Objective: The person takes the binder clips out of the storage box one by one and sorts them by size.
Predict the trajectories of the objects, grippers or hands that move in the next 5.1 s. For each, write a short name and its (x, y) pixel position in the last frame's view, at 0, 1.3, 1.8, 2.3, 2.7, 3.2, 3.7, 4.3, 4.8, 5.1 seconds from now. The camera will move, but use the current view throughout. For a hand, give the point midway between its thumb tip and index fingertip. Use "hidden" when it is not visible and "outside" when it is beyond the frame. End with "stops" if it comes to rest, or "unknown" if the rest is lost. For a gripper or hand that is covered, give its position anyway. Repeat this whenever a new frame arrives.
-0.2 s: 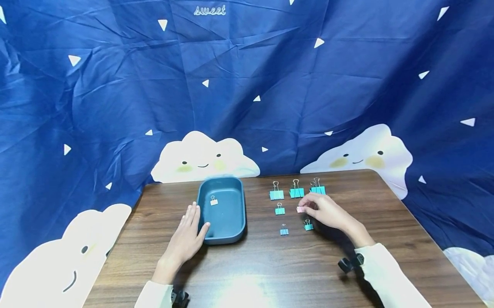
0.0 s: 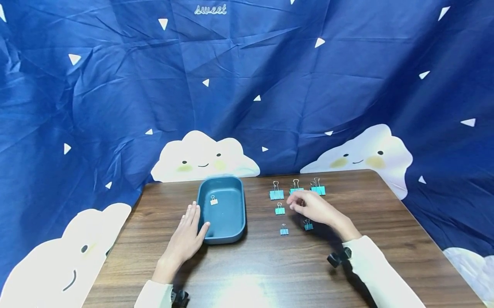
small cream binder clip: (214, 202) (214, 202) (214, 201) (215, 207) (216, 208) (215, 206) (216, 200) (221, 197) (225, 192) (230, 189)
right hand: (295, 205) (219, 194) (216, 191) (219, 202) (223, 203) (221, 204) (222, 199) (227, 195) (231, 191) (235, 187)

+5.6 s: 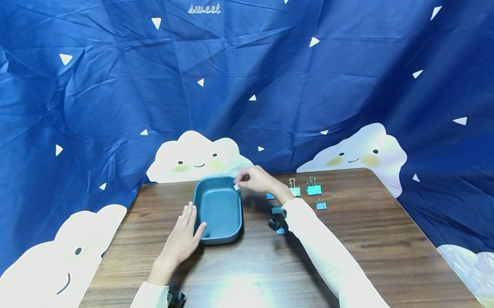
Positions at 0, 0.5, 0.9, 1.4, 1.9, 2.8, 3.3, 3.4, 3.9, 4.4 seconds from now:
small cream binder clip: (236, 187) (252, 186) (263, 186) (279, 189) (294, 196) (321, 212) (326, 219) stops
right hand: (242, 184) (258, 184) (268, 184) (286, 186) (302, 193) (327, 210) (332, 216) stops

